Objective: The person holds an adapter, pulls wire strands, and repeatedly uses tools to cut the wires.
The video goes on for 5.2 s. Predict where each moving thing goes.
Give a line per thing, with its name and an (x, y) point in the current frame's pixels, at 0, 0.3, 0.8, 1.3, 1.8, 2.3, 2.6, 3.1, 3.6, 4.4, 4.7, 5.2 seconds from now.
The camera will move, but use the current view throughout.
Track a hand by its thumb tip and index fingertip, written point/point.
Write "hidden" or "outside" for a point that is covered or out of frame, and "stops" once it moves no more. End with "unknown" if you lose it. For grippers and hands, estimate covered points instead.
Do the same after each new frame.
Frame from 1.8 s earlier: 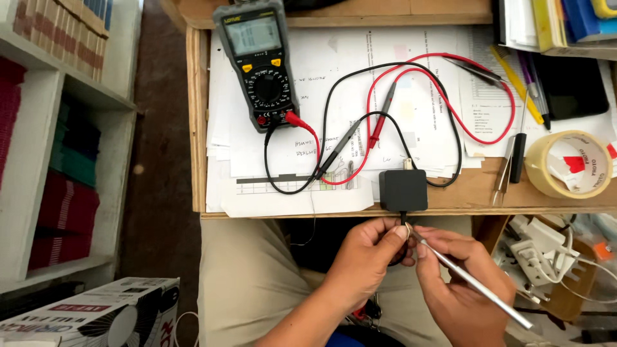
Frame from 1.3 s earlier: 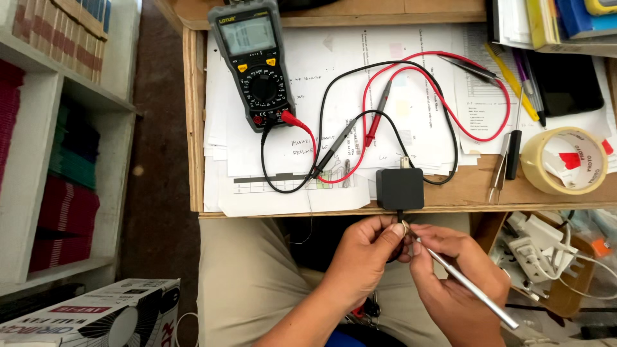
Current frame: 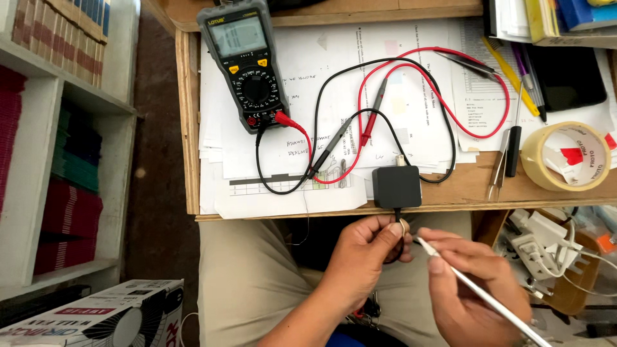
silver craft knife: (479, 293) (512, 275) (468, 145) (445, 107) stops
metal tweezers: (497, 175) (497, 175) (497, 175) (497, 175) (499, 160) (461, 231) (455, 238) (451, 238) (448, 238) (446, 233) (449, 229) (454, 235)
left hand: (401, 226)/(409, 231) (394, 229)/(395, 225) (393, 235)/(399, 236) (394, 233)/(399, 230) (395, 226)/(396, 226) (402, 228)/(405, 230) (402, 228)/(407, 232) (402, 228)/(406, 231) (401, 228)/(406, 232) (398, 229)/(404, 233) (397, 228)/(400, 230) (400, 227)/(404, 223)
right hand: (431, 254)/(441, 254) (470, 234)/(470, 223) (476, 141)/(463, 119) (571, 179)/(570, 165) (493, 178)/(505, 161) (449, 237)/(454, 225) (429, 234)/(447, 232) (425, 235)/(442, 232) (424, 236)/(440, 231) (421, 232)/(430, 226) (424, 230)/(436, 225) (427, 232)/(441, 228)

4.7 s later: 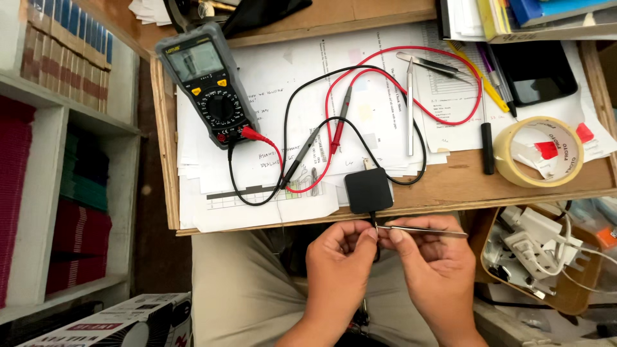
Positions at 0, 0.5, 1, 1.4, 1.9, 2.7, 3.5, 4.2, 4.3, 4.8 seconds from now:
black power adapter with cable: (368, 191) (369, 191) (372, 192) (371, 193) (371, 193) (371, 193) (373, 194) (380, 195) stops
metal tweezers: (422, 230) (426, 236) (423, 244) (423, 246) (424, 245) (419, 253) (423, 261) (438, 248) (439, 247) (424, 263)
left hand: (372, 231)/(375, 233) (374, 231)/(380, 226) (374, 231)/(380, 233) (372, 231)/(380, 237) (373, 233)/(381, 235) (375, 233)/(382, 237) (379, 234)/(384, 239) (381, 233)/(382, 242) (382, 232)/(385, 240) (377, 236)/(375, 247)
right hand: (395, 232)/(407, 227) (398, 235)/(411, 230) (395, 241)/(409, 234) (396, 242)/(409, 235) (395, 240)/(410, 235) (391, 243)/(404, 238) (398, 246)/(410, 247) (407, 242)/(420, 238) (409, 242)/(420, 238) (400, 248)/(406, 248)

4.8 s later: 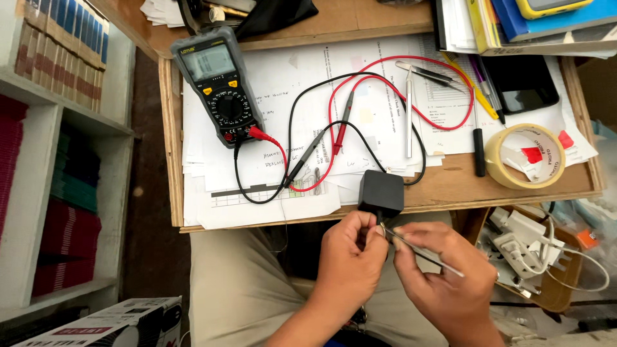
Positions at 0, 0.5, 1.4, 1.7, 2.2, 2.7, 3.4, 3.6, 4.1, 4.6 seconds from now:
metal tweezers: (425, 254) (428, 252) (425, 224) (418, 230) (414, 232) (419, 230) (420, 230) (421, 236) (417, 227) (427, 228)
left hand: (379, 231)/(378, 241) (382, 228)/(381, 239) (374, 230)/(371, 232) (367, 240)/(371, 237) (365, 234)/(367, 233) (365, 237)/(369, 239) (370, 239)/(374, 244) (371, 240)/(377, 244) (372, 232)/(379, 239) (384, 230)/(390, 238)
right hand: (403, 241)/(409, 240) (404, 237)/(410, 238) (406, 225)/(419, 222) (395, 231)/(409, 228) (389, 231)/(403, 230) (393, 230)/(408, 228) (392, 233)/(407, 230) (394, 236)/(410, 233) (394, 231)/(403, 228) (408, 234)/(420, 228)

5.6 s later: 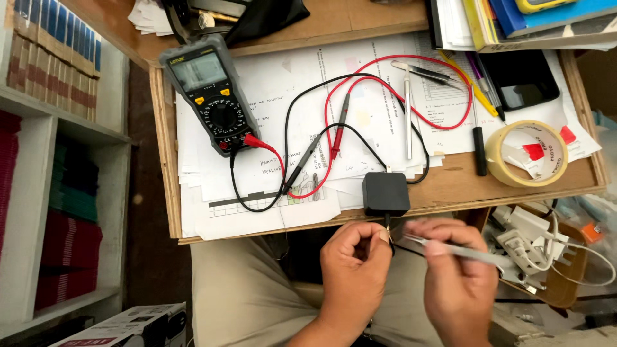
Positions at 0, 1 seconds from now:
metal tweezers: (455, 251) (427, 235)
right hand: (430, 242)/(428, 240) (390, 240)/(388, 241)

